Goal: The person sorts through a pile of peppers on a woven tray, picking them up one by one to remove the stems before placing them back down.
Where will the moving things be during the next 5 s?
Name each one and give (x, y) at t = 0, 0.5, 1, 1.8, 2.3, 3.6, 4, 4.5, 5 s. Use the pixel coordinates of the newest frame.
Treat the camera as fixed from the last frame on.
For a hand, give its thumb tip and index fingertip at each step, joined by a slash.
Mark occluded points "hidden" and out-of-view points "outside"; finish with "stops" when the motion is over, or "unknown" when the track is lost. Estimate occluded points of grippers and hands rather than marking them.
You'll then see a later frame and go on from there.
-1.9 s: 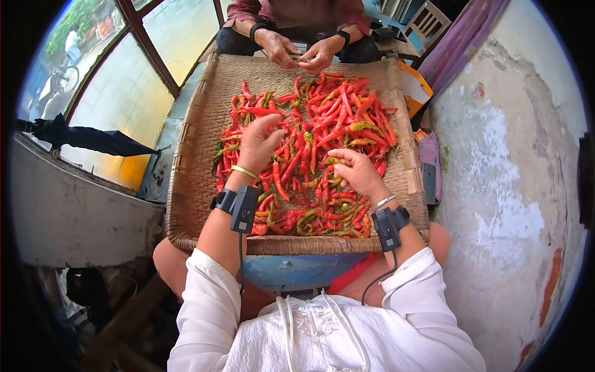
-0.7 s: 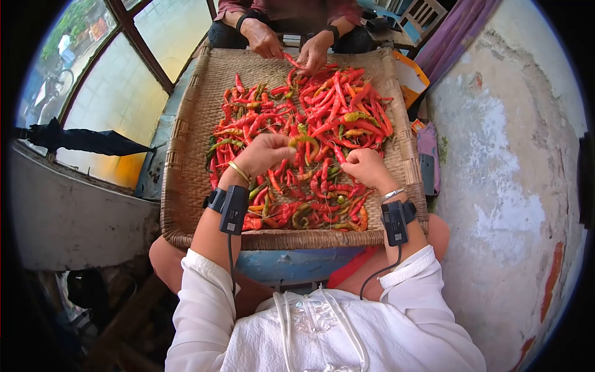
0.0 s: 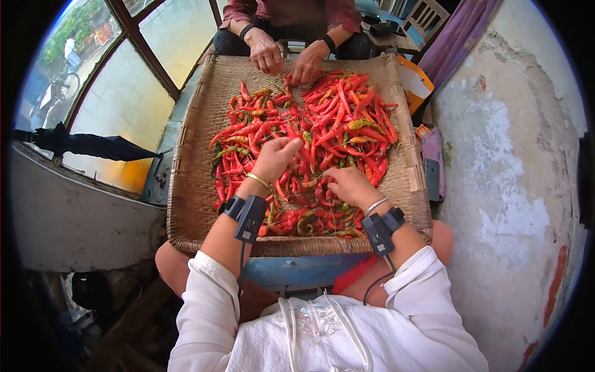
left hand: (298, 140)/(300, 148) (326, 180)/(324, 170) (256, 120)/(269, 126) (227, 115)/(253, 108) (341, 185)/(340, 185) (332, 186)/(332, 182) (331, 194)/(331, 189) (329, 189)/(329, 187) (337, 185)/(338, 175)
right hand: (331, 183)/(326, 174) (330, 180)/(331, 173) (367, 159)/(375, 152) (355, 169)/(360, 167) (348, 177)/(355, 179) (374, 163)/(381, 157) (379, 163)/(383, 165) (374, 156)/(380, 159) (383, 171)/(387, 180)

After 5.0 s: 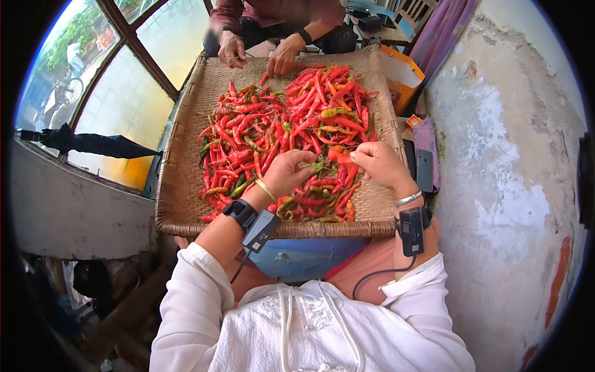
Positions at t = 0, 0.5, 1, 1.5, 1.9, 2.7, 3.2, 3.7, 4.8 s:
short red pepper: (342, 156) (308, 164) (272, 112) hidden hidden hidden hidden hidden hidden
small yellow pepper: hidden (343, 162) (336, 162) (329, 166) (274, 108) hidden hidden hidden hidden
slim orange-brown pepper: hidden hidden (331, 129) (331, 129) (331, 129) (331, 129) (321, 143) (283, 105) hidden
long red pepper: hidden hidden hidden hidden hidden (347, 122) (347, 122) (347, 121) (272, 94)
left hand: (310, 171)/(312, 161) (312, 155)/(314, 165) (272, 118)/(276, 120) (329, 171)/(325, 177) (270, 114)/(279, 118) (313, 176)/(314, 168) (311, 148)/(311, 140) (283, 117)/(288, 116) (276, 115)/(283, 119)
right hand: (354, 154)/(359, 164) (347, 135)/(348, 150) (334, 156)/(340, 166) (337, 146)/(336, 161) (355, 128)/(356, 125) (344, 155)/(352, 134) (330, 154)/(338, 154) (355, 127)/(359, 114) (357, 153)/(355, 148)

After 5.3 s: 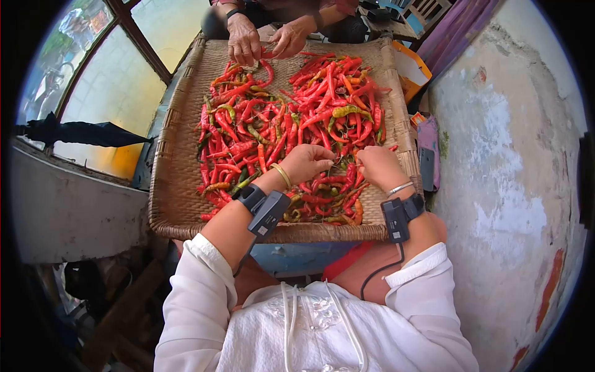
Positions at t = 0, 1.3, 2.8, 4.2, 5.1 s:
left hand: (330, 165)/(333, 159) (338, 169)/(339, 169) (325, 170)/(328, 163) (316, 134)/(312, 113) (280, 109)/(286, 107)
right hand: (362, 164)/(362, 161) (369, 158)/(370, 159) (345, 185)/(341, 174) (345, 189)/(347, 183) (361, 170)/(364, 165)

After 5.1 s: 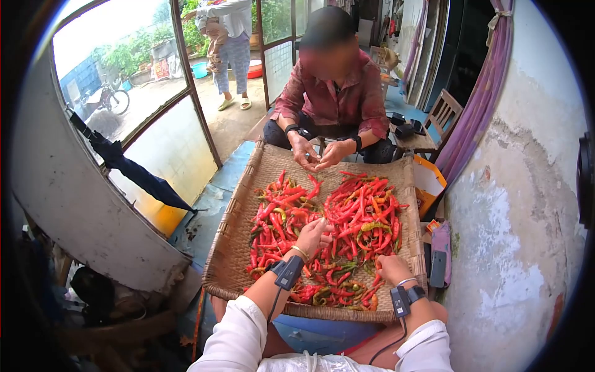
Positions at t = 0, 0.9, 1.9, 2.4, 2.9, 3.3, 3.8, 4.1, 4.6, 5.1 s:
wrinkled yellow-green pepper: (372, 226) (372, 226) (372, 226) (372, 226) (372, 226) (372, 226) (372, 226) (372, 226) (361, 256) (312, 203)
long curved red pepper: hidden hidden hidden (380, 250) (375, 253) (371, 252) (331, 229) hidden hidden hidden
left hand: (324, 220)/(327, 219) (352, 265)/(356, 258) (344, 245)/(345, 246) (351, 265)/(351, 262) (359, 267)/(363, 250) (361, 270)/(363, 267) (334, 231)/(333, 227) (346, 244)/(344, 228) (354, 263)/(351, 258) (340, 239)/(340, 237)
right hand: (379, 270)/(381, 266) (366, 263)/(372, 260) (379, 258)/(381, 251) (386, 250)/(385, 245) (382, 246)/(380, 248) (394, 235)/(388, 235) (376, 249)/(379, 238) (376, 247)/(378, 237) (374, 249)/(370, 247) (373, 267)/(379, 262)

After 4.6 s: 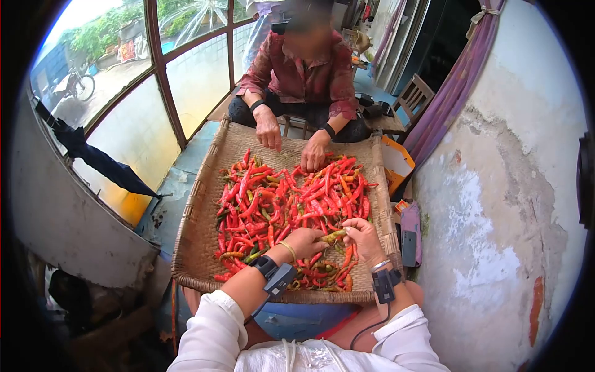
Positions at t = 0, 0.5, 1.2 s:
wrinkled yellow-green pepper: (334, 236) (280, 183) (280, 183)
long orange pepper: (349, 254) (349, 254) (329, 243)
left hand: (326, 244)/(323, 239) (310, 220)/(310, 217) (321, 232)/(314, 237)
right hand: (346, 229)/(342, 227) (344, 247)/(350, 242) (335, 246)/(333, 245)

